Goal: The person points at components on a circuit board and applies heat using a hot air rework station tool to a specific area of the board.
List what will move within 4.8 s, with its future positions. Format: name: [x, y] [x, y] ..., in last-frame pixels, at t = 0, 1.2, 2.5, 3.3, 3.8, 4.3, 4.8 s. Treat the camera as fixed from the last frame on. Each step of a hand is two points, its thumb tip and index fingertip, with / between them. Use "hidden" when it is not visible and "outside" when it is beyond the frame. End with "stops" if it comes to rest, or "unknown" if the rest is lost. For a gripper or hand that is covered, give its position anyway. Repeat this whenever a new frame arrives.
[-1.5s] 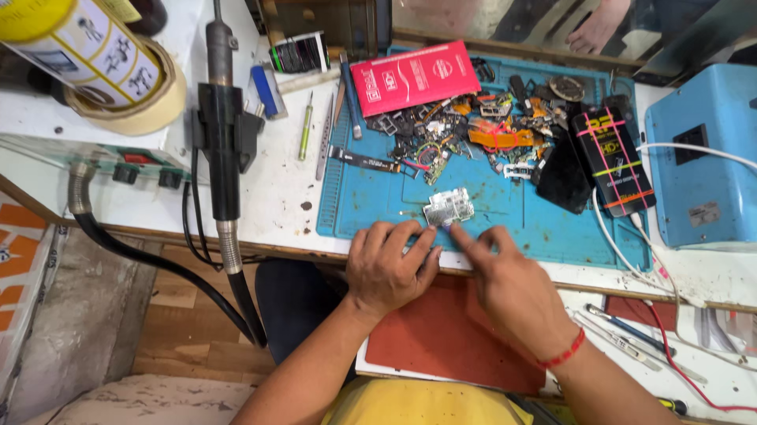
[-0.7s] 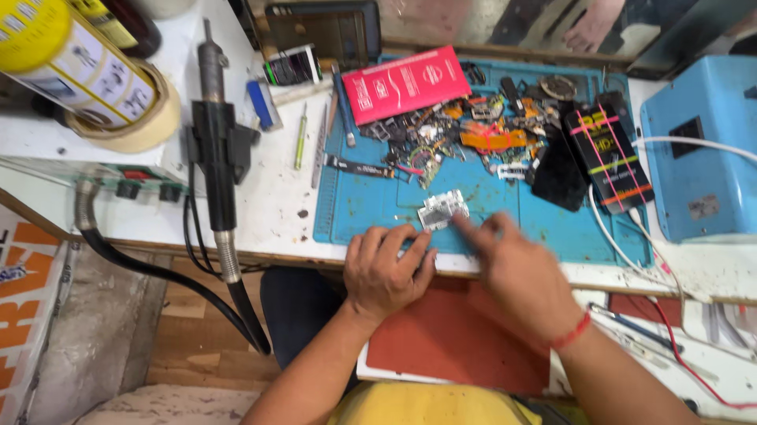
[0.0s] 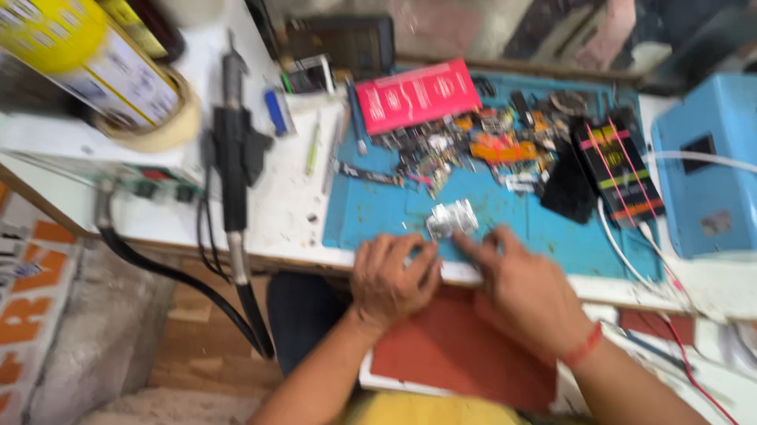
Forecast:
purple toothbrush: [457, 236] [465, 214] [479, 213] [456, 233] [454, 242] [457, 236] [467, 226]
right hand: [488, 283]/[453, 230] [496, 249]/[468, 211] [517, 258]/[491, 213] [490, 279]/[457, 229] [477, 284]/[460, 242] [485, 279]/[458, 237] [498, 275]/[473, 225]

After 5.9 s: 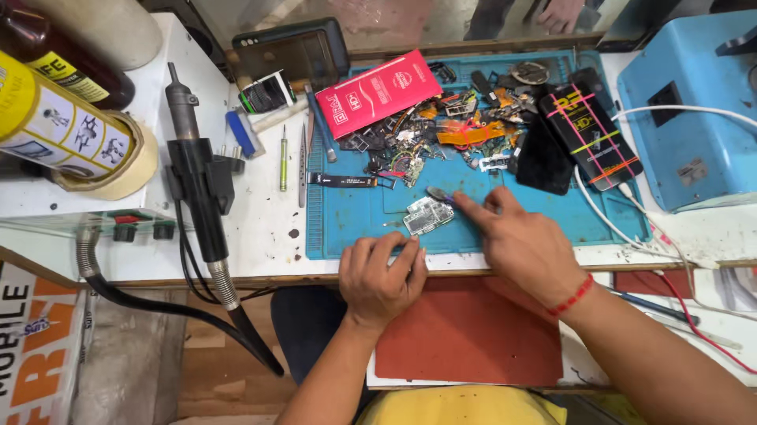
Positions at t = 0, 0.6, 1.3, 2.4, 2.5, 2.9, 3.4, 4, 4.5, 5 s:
small silver phone circuit board: [428, 215] [441, 218] [443, 232] [428, 210] stops
purple toothbrush: [448, 199] [422, 226] [463, 227] [462, 206] [434, 224] [454, 201] [444, 214] [453, 192] [452, 206] [452, 189]
left hand: [421, 250]/[415, 242] [421, 249]/[417, 237] [431, 251]/[420, 222] [425, 228]/[406, 207] [421, 231]/[407, 208] [422, 262]/[417, 240] [424, 257]/[418, 232] [422, 258]/[417, 233] [421, 261]/[413, 236] [418, 256]/[411, 234]
right hand: [495, 239]/[458, 190] [465, 272]/[431, 220] [492, 259]/[468, 222] [490, 243]/[467, 205] [469, 263]/[436, 225] [491, 241]/[464, 198] [480, 263]/[443, 209] [497, 227]/[465, 187] [496, 237]/[457, 202] [508, 219]/[461, 188]

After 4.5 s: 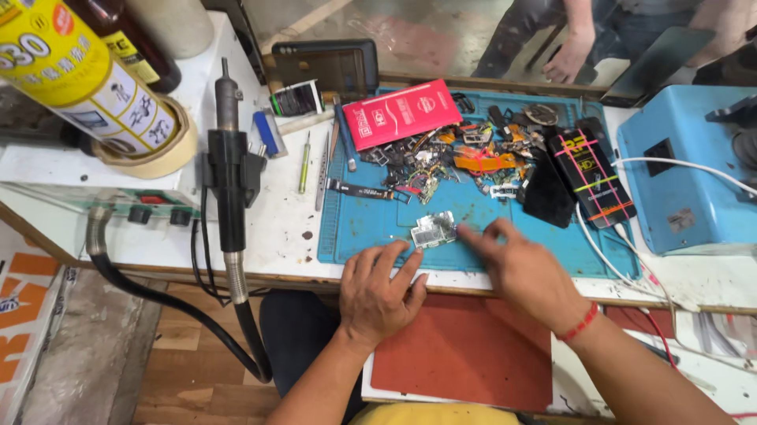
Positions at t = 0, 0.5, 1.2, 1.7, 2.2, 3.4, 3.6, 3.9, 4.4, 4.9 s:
small silver phone circuit board: [433, 230] [431, 231] [432, 226] [433, 225] [436, 224] [450, 223] [449, 225] [448, 225] [447, 228] [443, 233]
purple toothbrush: [455, 229] [455, 213] [429, 243] [426, 243] [443, 239] [449, 240] [451, 239] [458, 239] [461, 235] [461, 221]
left hand: [421, 277]/[417, 252] [419, 272]/[415, 250] [420, 270]/[417, 248] [420, 271]/[416, 247] [423, 270]/[420, 245] [442, 249]/[427, 229] [442, 264]/[439, 247] [441, 268]/[437, 248] [439, 271]/[434, 251] [437, 271]/[433, 253]
right hand: [493, 263]/[461, 226] [505, 248]/[464, 214] [475, 278]/[433, 236] [459, 296]/[430, 238] [475, 290]/[442, 236] [481, 282]/[453, 242] [482, 275]/[455, 240] [486, 276]/[458, 239] [484, 268]/[463, 232] [486, 252]/[467, 222]

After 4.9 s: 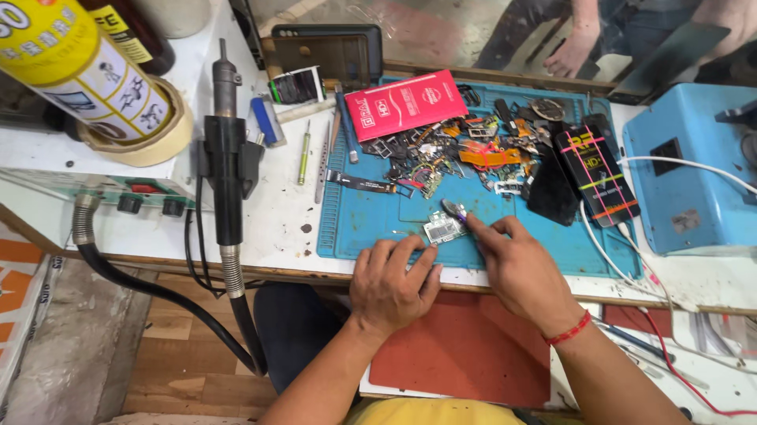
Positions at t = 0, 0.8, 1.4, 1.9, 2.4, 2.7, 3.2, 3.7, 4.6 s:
small silver phone circuit board: [444, 228] [448, 221] [448, 229] [449, 232] [447, 228] [449, 225] [454, 225] [458, 221] [451, 228]
purple toothbrush: [461, 216] [456, 236] [472, 225] [469, 220] [461, 214] [460, 230] [445, 237] [445, 239] [483, 228]
left hand: [436, 267]/[433, 248] [437, 264]/[433, 245] [431, 271]/[430, 251] [434, 270]/[431, 251] [434, 266]/[430, 248] [437, 264]/[435, 244] [436, 249]/[425, 226] [442, 249]/[431, 216] [445, 248]/[431, 219]
right hand: [486, 248]/[468, 217] [485, 278]/[456, 235] [488, 261]/[473, 222] [500, 257]/[478, 219] [497, 255]/[468, 211] [490, 291]/[468, 228] [467, 298]/[453, 233] [481, 286]/[458, 239] [501, 264]/[489, 229]

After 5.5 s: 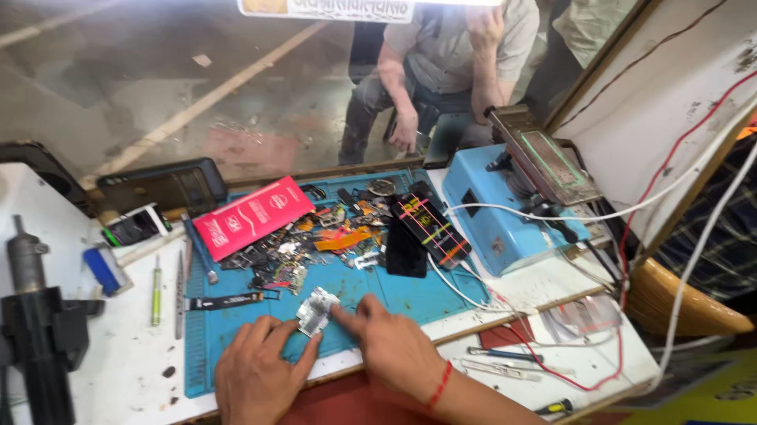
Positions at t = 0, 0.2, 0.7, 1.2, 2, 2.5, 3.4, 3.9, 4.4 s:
purple toothbrush: [330, 307] [338, 295] [339, 290] [331, 307] [332, 286] [356, 271] [390, 280] stops
black hot air gun with hose: [43, 348] [43, 348] [43, 348] [43, 348] [43, 348] [43, 348] [32, 312] [286, 386] [213, 354]
left hand: [318, 340]/[299, 324] [317, 336]/[297, 325] [320, 332]/[302, 320] [316, 332]/[297, 321] [311, 331]/[293, 320] [305, 327]/[280, 305] outside/[43, 347] [256, 401]/[254, 382] [239, 320]/[260, 311]
right hand: [365, 335]/[333, 303] [373, 348]/[340, 304] [374, 324]/[340, 289] [371, 327]/[331, 291] [373, 315]/[328, 294] [368, 285]/[361, 264] [355, 302]/[354, 272] [347, 393]/[339, 332] [331, 319]/[327, 268]

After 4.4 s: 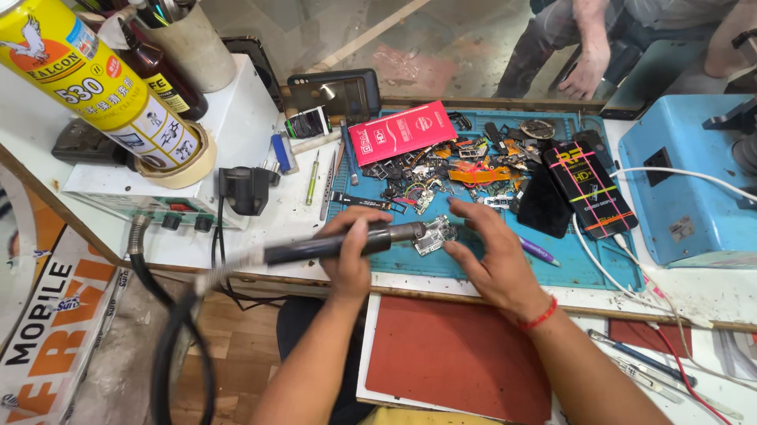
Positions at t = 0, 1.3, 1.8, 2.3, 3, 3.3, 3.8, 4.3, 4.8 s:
left hand: [362, 226]/[380, 224] [356, 225]/[372, 232] [366, 226]/[381, 231] [373, 226]/[385, 231] [368, 227]/[381, 233] [362, 228]/[376, 232] [372, 232]/[384, 237] [373, 229]/[385, 234] [378, 232]/[389, 237]
right hand: [445, 252]/[453, 201] [436, 260]/[433, 223] [456, 253]/[437, 218] [456, 253]/[441, 219] [453, 252]/[440, 221] [452, 254]/[438, 222] [454, 252]/[439, 221] [455, 254]/[440, 225] [460, 255]/[445, 226]

